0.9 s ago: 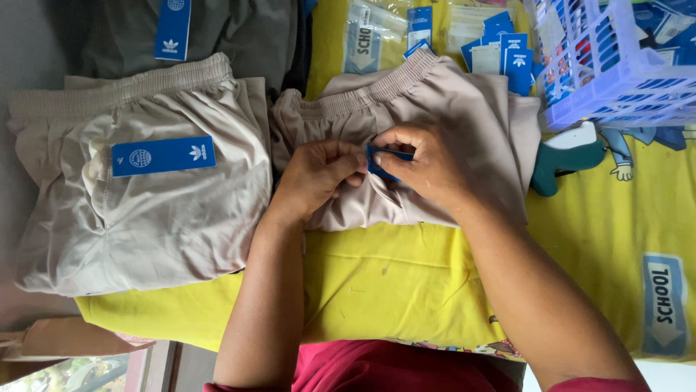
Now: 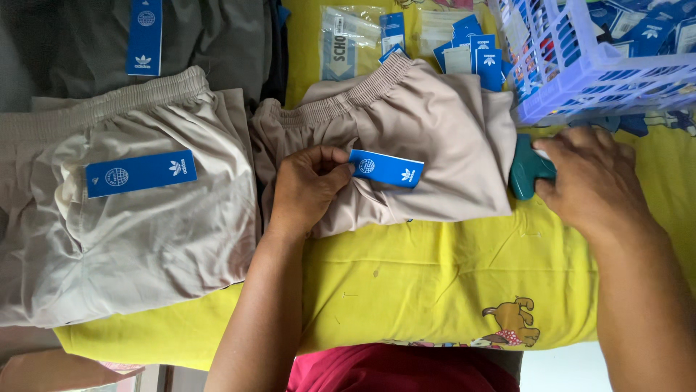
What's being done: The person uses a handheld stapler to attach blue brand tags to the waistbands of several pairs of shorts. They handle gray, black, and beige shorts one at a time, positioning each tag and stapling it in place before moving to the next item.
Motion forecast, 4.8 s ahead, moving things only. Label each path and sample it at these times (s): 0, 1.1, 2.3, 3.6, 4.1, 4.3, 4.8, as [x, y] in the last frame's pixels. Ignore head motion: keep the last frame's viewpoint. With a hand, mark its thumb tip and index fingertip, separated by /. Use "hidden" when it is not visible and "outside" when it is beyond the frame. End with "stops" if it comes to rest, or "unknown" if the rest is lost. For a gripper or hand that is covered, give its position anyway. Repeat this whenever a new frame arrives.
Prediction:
teal tagging gun: [535, 164] [402, 188] [388, 187] [401, 187] [404, 190] stops
blue Adidas hang tag: [386, 169] [368, 163] [356, 171] [369, 164] [372, 166] [373, 165] [367, 165]
left hand: [353, 169]/[350, 162] [356, 170]/[353, 158] [345, 176]/[359, 164] [362, 182]/[339, 123] [367, 189]/[342, 120] [366, 189]/[344, 122] [355, 178]/[321, 114]
right hand: [542, 186]/[539, 147] [403, 180]/[394, 168] [393, 187]/[385, 159] [392, 179]/[389, 163] [392, 179]/[392, 169] [395, 182]/[394, 170] [403, 176]/[400, 163]

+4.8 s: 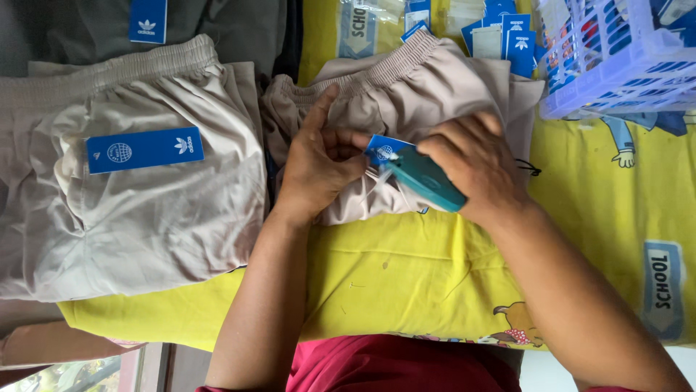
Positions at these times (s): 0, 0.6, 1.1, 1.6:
teal tagging gun: [430, 180] [580, 167] [634, 200] [634, 200]
blue Adidas hang tag: [388, 150] [422, 161] [421, 155] [421, 155]
pinkish-beige shorts: [402, 125] [413, 133] [410, 137] [425, 121]
left hand: [372, 163]/[338, 91] [385, 156]/[381, 106] [325, 105]/[314, 75] [338, 57]/[333, 14]
right hand: [424, 164]/[422, 150] [592, 197]/[607, 150] [486, 86]/[509, 47] [525, 71]/[543, 61]

